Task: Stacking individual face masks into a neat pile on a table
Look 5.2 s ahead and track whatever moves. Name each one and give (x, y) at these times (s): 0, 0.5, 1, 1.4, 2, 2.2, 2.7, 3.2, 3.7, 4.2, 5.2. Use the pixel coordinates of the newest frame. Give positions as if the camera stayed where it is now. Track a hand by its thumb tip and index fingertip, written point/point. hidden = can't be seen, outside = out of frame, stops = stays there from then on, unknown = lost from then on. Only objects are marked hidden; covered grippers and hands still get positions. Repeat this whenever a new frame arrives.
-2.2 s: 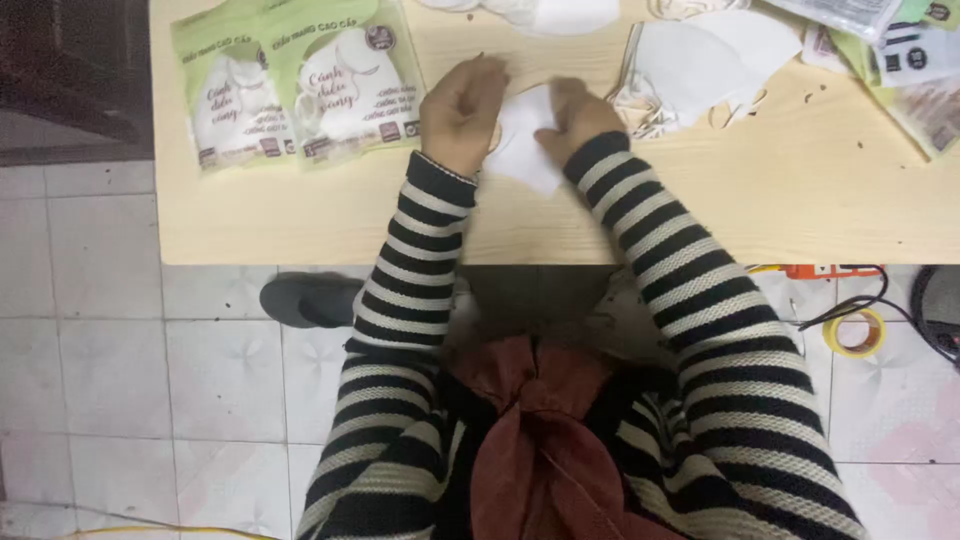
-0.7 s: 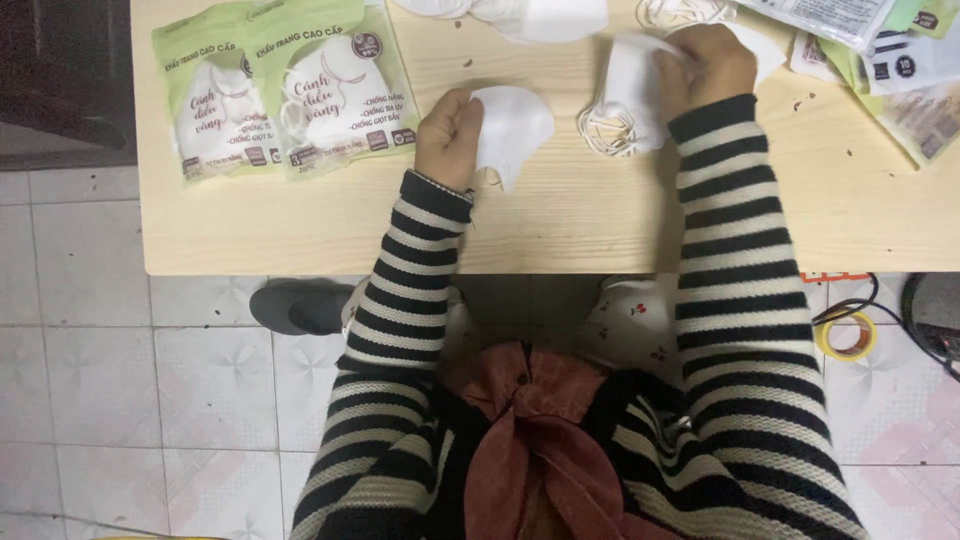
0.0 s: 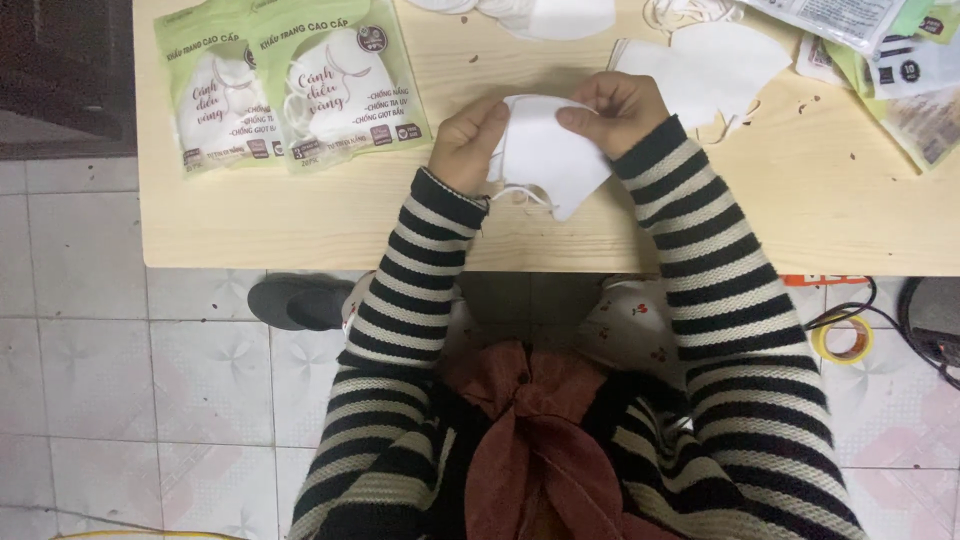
stack of white face masks: (518, 143) (539, 141) (535, 138) (516, 128) (540, 166) (546, 166) (536, 146) (528, 141) (512, 141) (538, 156) (520, 132)
white face mask: (555, 153) (542, 141) (536, 138) (519, 128) hidden hidden hidden hidden hidden hidden hidden
white face mask: (667, 75) (667, 75) (635, 89) (600, 122) (534, 168) (536, 167) (516, 145) (508, 141) hidden hidden hidden
white face mask: hidden hidden hidden hidden (659, 81) (659, 81) (640, 86) (640, 85) (565, 143) (549, 160) (519, 130)
white face mask: hidden hidden hidden hidden hidden hidden hidden hidden hidden (655, 75) (636, 85)
left hand: (506, 106)/(524, 94) (495, 102)/(514, 95) (492, 101)/(510, 93) (486, 99)/(503, 95) (520, 124)/(540, 135) (530, 131)/(547, 119) (503, 110)/(522, 97) (496, 106)/(511, 92) (498, 104)/(521, 90) (514, 118)/(532, 107) (481, 98)/(493, 77)
right hand: (557, 114)/(575, 114) (635, 61)/(628, 67) (635, 94)/(668, 52) (615, 97)/(628, 82) (541, 143)/(547, 133) (539, 141)/(551, 138) (644, 83)/(688, 40) (668, 73)/(671, 41) (579, 102)/(587, 94) (551, 117)/(560, 108) (656, 60)/(673, 47)

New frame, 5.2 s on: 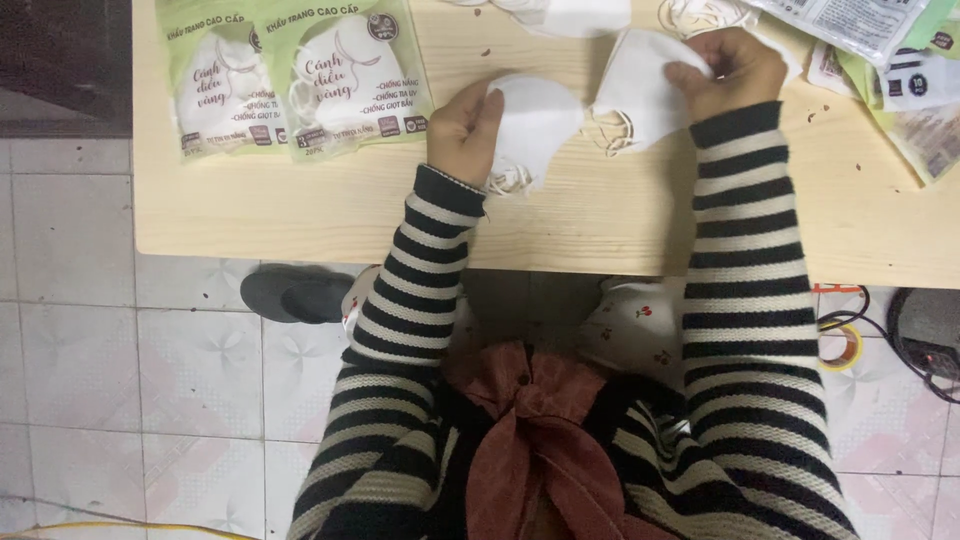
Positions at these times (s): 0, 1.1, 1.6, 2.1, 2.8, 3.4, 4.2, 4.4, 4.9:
stack of white face masks: (533, 129) (538, 146) (521, 139) (552, 152) (551, 144) (547, 141) (547, 140) (545, 140) (543, 153)
white face mask: (648, 87) (568, 137) (587, 139) (563, 155) (554, 145) (550, 142) (550, 142) (548, 142) hidden
white face mask: (753, 68) (753, 68) (753, 68) (753, 68) (721, 65) (709, 70) (705, 75) (686, 78) (567, 161)
left hand: (495, 94)/(507, 73) (518, 101)/(542, 101) (510, 99)/(527, 90) (522, 104)/(544, 100) (518, 106)/(535, 86) (515, 102)/(530, 85) (515, 102)/(532, 84) (514, 101)/(529, 85) (529, 105)/(548, 101)
right hand: (669, 63)/(687, 50) (580, 109)/(595, 101) (607, 98)/(617, 92) (569, 113)/(574, 111) (705, 78)/(767, 18) (698, 82)/(725, 66) (707, 88)/(724, 49) (695, 76)/(703, 76) (560, 154)/(561, 140)

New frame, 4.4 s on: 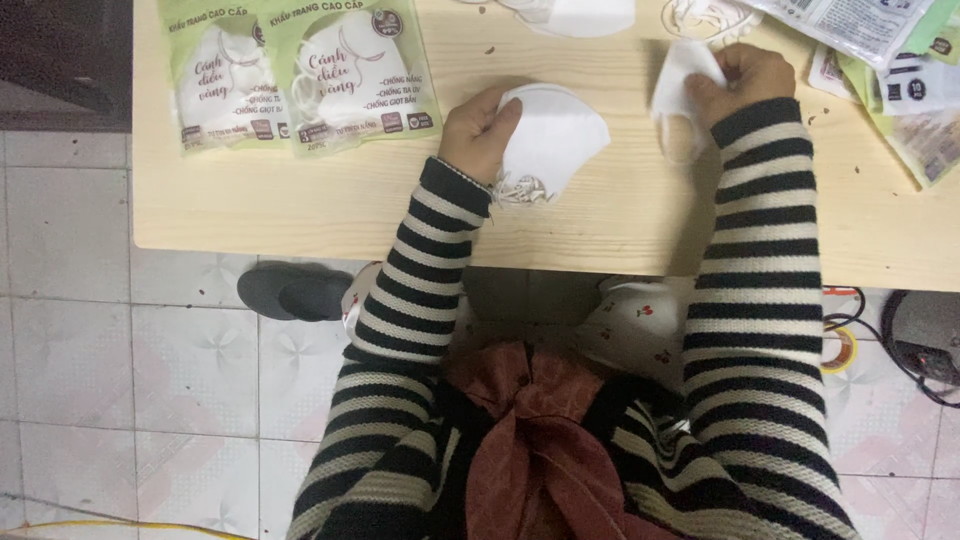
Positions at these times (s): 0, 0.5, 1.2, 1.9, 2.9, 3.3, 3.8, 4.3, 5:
white face mask: (689, 81) (573, 160) (555, 125) (547, 122) (558, 137) (553, 140) hidden hidden hidden
white face mask: hidden hidden hidden (687, 52) (648, 76) (644, 90) (570, 147) (554, 139) (553, 137)
left hand: (517, 101)/(532, 86) (532, 106)/(550, 101) (523, 102)/(531, 73) (518, 96)/(526, 71) (516, 113)/(515, 64) (502, 121)/(541, 85) (536, 100)/(552, 103) (520, 106)/(535, 98) (512, 107)/(510, 92)
right hand: (695, 80)/(703, 80) (562, 155)/(563, 140) (643, 37)/(670, 14) (607, 111)/(625, 88) (671, 72)/(689, 40) (676, 50)/(687, 52) (577, 104)/(592, 107) (662, 52)/(653, 56) (645, 87)/(674, 35)

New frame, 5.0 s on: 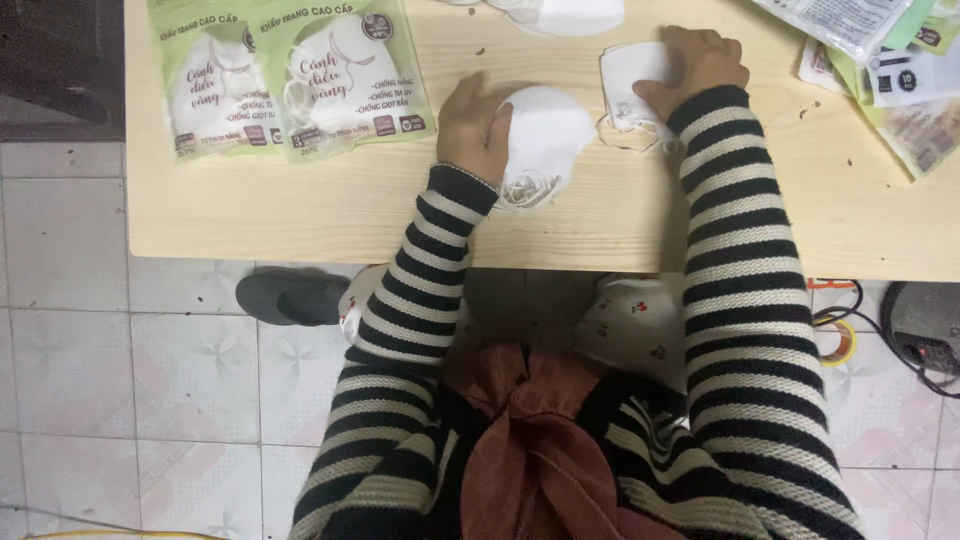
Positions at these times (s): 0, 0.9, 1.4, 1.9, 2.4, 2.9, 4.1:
stack of white face masks: (543, 141) (540, 140) (533, 143) (544, 146) (549, 147) (541, 146) (576, 148)
white face mask: (639, 84) (616, 99) (567, 136) (554, 141) (554, 144) (547, 146) hidden
white face mask: hidden hidden (674, 70) (674, 70) (641, 82) (661, 60) (578, 143)
left hand: (505, 107)/(503, 93) (508, 96)/(527, 87) (510, 95)/(530, 80) (519, 104)/(543, 94) (511, 101)/(532, 89) (504, 102)/(530, 94) (549, 124)/(566, 80)
right hand: (638, 85)/(665, 32) (645, 46)/(650, 51) (582, 87)/(589, 91) (569, 89)/(577, 95) (637, 92)/(671, 37) (668, 53)/(678, 51) (582, 43)/(573, 5)

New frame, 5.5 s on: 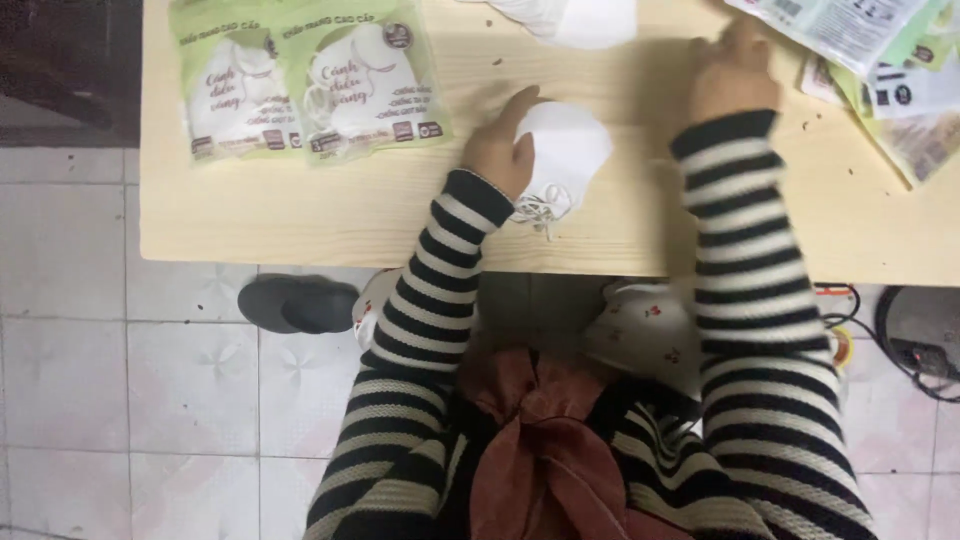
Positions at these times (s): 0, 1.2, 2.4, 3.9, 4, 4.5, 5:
stack of white face masks: (561, 158) (539, 155) (535, 158) stops
white face mask: (564, 153) (541, 151) hidden hidden hidden hidden hidden
left hand: (525, 136)/(532, 88) (500, 134)/(524, 124) (505, 122)/(519, 118) (498, 110)/(515, 102) stops
right hand: (702, 56)/(698, 64) (661, 81)/(687, 67) (632, 102)/(669, 36) (632, 99)/(651, 65) (633, 97)/(666, 52) (632, 101)/(656, 77) (636, 74)/(659, 74)

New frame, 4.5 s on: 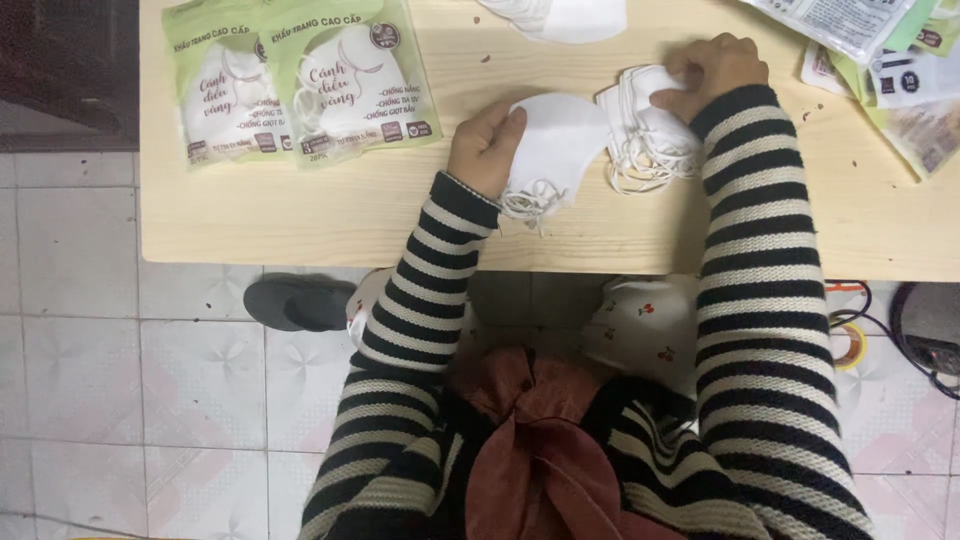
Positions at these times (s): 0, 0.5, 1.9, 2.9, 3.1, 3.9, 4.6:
white face mask: (663, 99) (661, 95) (552, 152) hidden hidden hidden hidden
white face mask: hidden hidden (665, 95) (566, 153) stops
white face mask: hidden hidden hidden (686, 95) (686, 95) (659, 97) (668, 96)
right hand: (652, 100)/(677, 76) (659, 73)/(684, 73) (649, 108)/(679, 58) (561, 112)/(579, 112) (568, 104)/(579, 107) (656, 102)/(674, 56) (687, 75)/(704, 72)

